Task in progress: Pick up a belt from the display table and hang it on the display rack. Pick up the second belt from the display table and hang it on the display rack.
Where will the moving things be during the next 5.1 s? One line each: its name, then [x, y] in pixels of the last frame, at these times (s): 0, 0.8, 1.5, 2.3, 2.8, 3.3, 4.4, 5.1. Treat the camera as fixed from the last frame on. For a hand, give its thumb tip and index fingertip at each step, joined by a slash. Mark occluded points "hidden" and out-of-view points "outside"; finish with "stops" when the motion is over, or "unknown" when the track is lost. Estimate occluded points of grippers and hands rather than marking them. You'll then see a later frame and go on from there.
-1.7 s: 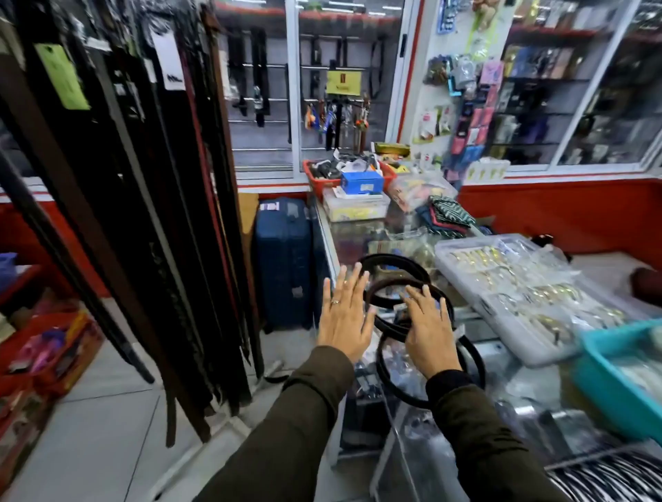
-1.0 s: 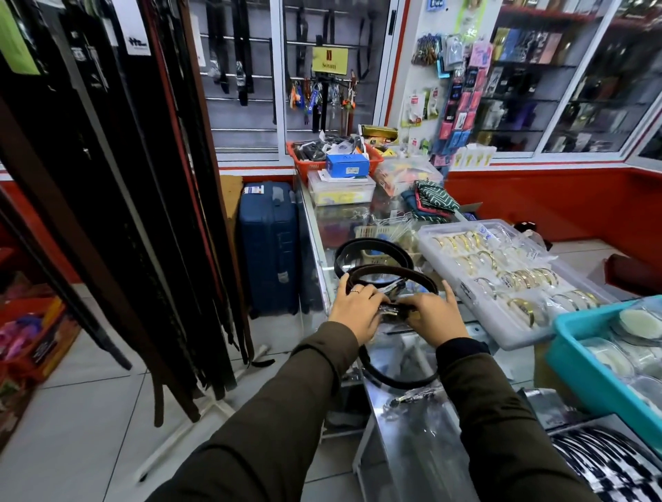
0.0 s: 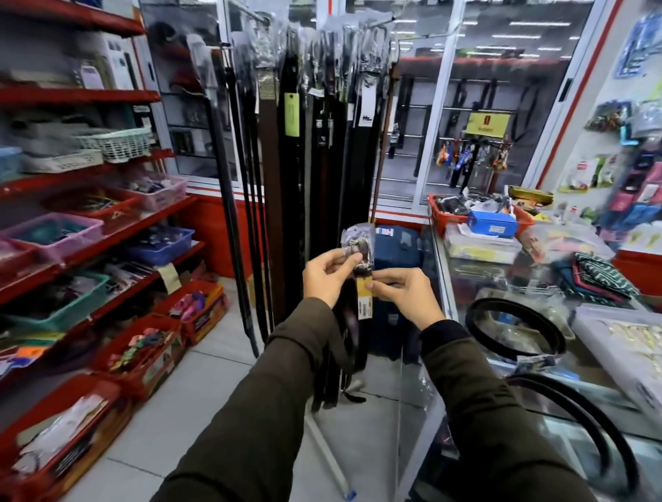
dark brown leather belt: [353, 321] [262, 206] [231, 190] [262, 227] [262, 227] [262, 227] [262, 227] hidden
dark leather belt with yellow tag: [567, 426] [567, 426] [567, 426] [567, 426] [571, 438] [544, 424] [333, 324] [251, 191]
left hand: [358, 260]/[352, 256] [238, 70]/[236, 74] [228, 65]/[232, 66] [364, 267]/[365, 236] [525, 435]/[516, 390] [510, 444]/[512, 432] [331, 246]/[331, 240] [225, 43]/[227, 48]
right hand: [367, 286]/[370, 278] [251, 69]/[252, 69] [255, 74]/[253, 69] [401, 271]/[409, 239] [571, 475]/[554, 425] [557, 472]/[540, 453] [344, 251]/[343, 242] [242, 54]/[248, 48]

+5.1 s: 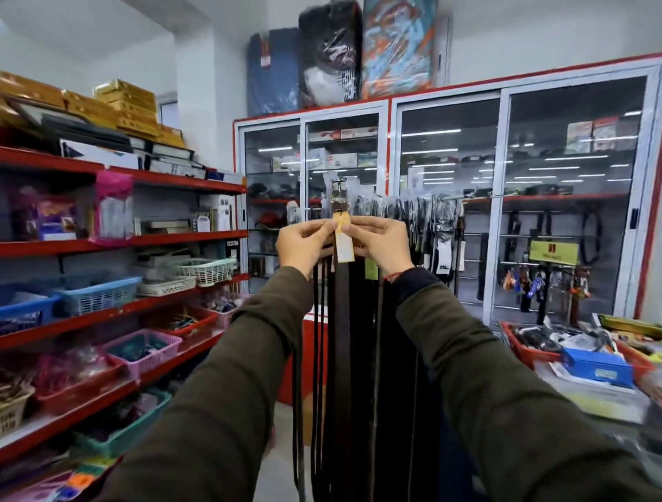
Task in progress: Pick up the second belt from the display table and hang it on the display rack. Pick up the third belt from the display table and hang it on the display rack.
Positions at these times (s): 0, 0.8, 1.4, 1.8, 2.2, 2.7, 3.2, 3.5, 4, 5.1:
dark leather belt with yellow tag: [343, 342] [338, 340] [362, 342] stops
black leather belt: outside outside outside outside outside outside [521, 475] [496, 478] [469, 414] [455, 326]
left hand: [333, 225]/[332, 225] [334, 236]/[334, 238] [419, 338]/[409, 304] [562, 463]/[555, 421] outside outside [513, 448]/[504, 440] [490, 415]/[479, 403] [467, 329]/[459, 320] [458, 236]/[446, 220]
right hand: [345, 232]/[348, 225] [343, 242]/[346, 237] [447, 343]/[447, 306] [615, 479]/[598, 427] outside outside [547, 478]/[538, 457] [512, 439]/[513, 428] [487, 333]/[484, 318] [495, 239]/[505, 214]

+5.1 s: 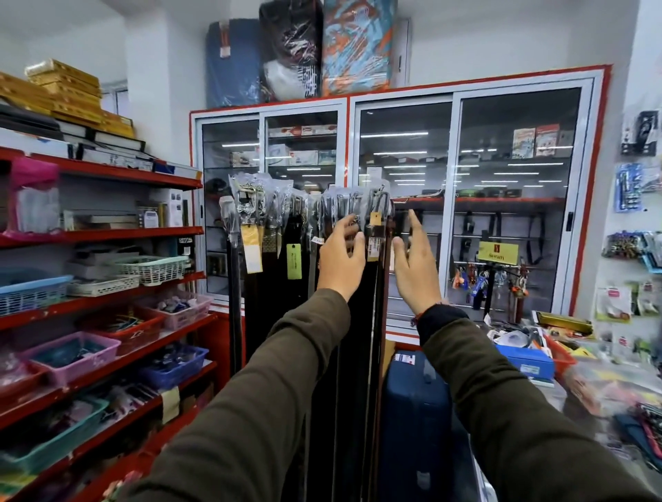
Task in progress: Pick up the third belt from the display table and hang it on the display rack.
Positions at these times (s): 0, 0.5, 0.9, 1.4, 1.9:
left hand: [360, 234]/[352, 217] [358, 242]/[357, 204] [336, 240]/[335, 204] [241, 238]/[236, 201] [257, 245]/[248, 211]
right hand: [396, 238]/[409, 212] [366, 239]/[373, 204] [355, 238]/[363, 205] [255, 240]/[258, 205] [266, 248]/[262, 217]

